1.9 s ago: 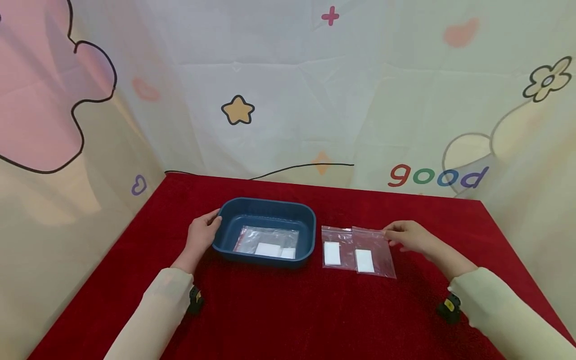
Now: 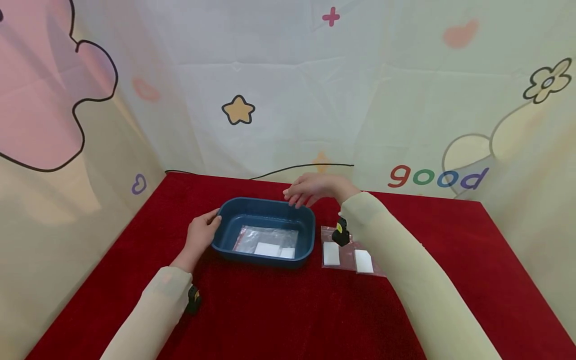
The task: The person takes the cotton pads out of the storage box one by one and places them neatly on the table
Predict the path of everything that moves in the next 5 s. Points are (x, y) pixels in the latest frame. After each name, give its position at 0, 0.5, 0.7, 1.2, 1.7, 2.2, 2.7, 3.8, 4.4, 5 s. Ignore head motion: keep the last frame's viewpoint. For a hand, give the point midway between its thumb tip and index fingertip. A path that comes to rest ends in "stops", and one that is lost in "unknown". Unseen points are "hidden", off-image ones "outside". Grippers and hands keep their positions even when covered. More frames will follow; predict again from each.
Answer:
clear zip bag with white cotton pad: (267, 242) (267, 242) (267, 242) (267, 242) (267, 242) (267, 242) (265, 243) (262, 242) (260, 240) (257, 230)
right hand: (289, 198) (276, 208) (274, 213) (274, 223) (273, 226) (272, 229) (274, 231) (270, 230) (268, 226) (269, 217)

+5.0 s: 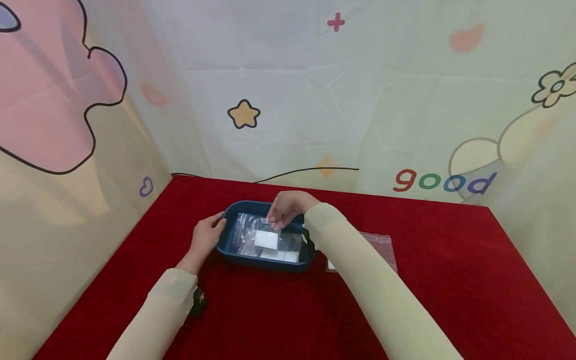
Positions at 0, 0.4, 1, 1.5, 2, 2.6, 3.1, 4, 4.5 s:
clear zip bag with white cotton pad: (261, 233) (262, 224) (270, 210) (279, 207) (290, 214) (314, 219) (346, 227) (395, 243) (409, 251)
right hand: (273, 220) (276, 212) (287, 203) (299, 202) (310, 209) (332, 217) (357, 226) (403, 247) (417, 254)

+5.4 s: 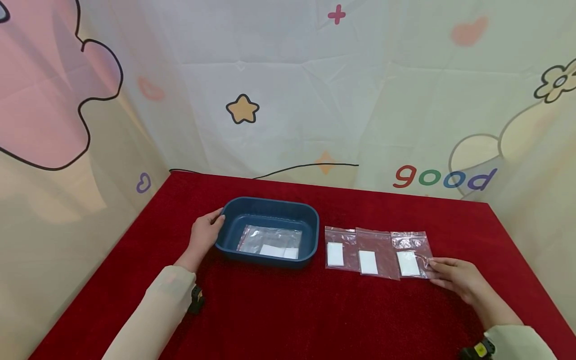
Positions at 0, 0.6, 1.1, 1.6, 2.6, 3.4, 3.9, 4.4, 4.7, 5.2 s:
right hand: (419, 257) (422, 259) (423, 260) (423, 258) (401, 213) (343, 195) (319, 191) (302, 194) (291, 197) (275, 207)

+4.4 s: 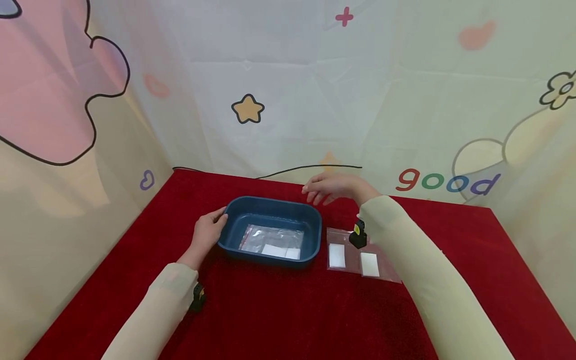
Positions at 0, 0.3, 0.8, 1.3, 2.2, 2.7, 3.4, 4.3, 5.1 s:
clear zip bag with white cotton pad: (272, 242) (272, 242) (272, 242) (272, 242) (272, 242) (270, 242) (266, 239) (266, 216) (298, 200)
right hand: (306, 194) (294, 198) (278, 207) (276, 217) (277, 225) (277, 232) (274, 224) (279, 204) (314, 195)

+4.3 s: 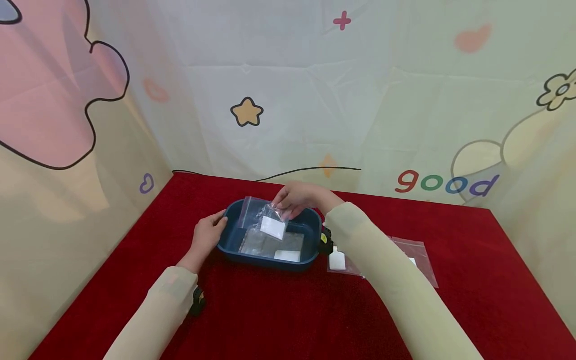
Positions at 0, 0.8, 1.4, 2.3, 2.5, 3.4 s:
clear zip bag with white cotton pad: (265, 218) (298, 202) (320, 204) (354, 217) (368, 223) (413, 244)
right hand: (279, 206) (314, 197) (334, 201) (367, 216) (379, 222) (421, 244)

